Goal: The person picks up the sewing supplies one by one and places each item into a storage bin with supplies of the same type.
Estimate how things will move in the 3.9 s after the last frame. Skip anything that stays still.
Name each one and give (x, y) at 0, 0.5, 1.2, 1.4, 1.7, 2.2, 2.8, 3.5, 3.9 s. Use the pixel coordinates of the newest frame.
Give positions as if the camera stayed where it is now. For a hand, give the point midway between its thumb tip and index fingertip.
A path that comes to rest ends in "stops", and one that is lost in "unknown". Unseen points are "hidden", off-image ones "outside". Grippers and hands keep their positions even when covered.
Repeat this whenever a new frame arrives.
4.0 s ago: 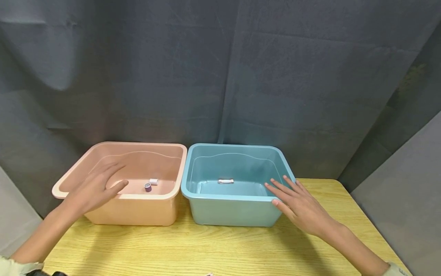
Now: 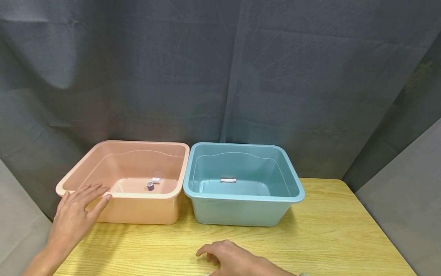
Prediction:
small white sewing supply packet: hidden hidden hidden (205, 273) (203, 270) (208, 252) (221, 224) (240, 190) (243, 178)
right hand: (208, 265) (200, 273) outside outside (206, 273) (216, 251) (229, 223) (249, 190) (249, 180)

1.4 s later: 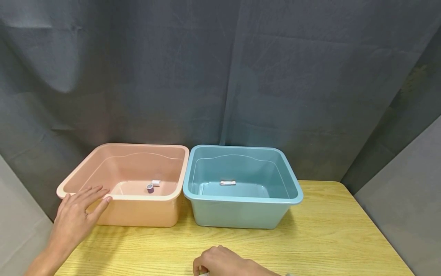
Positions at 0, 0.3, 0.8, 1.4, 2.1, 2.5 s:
small white sewing supply packet: (204, 274) (203, 271) (207, 254) (221, 226) (239, 191) (242, 180)
right hand: outside (206, 275) (216, 253) (229, 225) (248, 192) (248, 182)

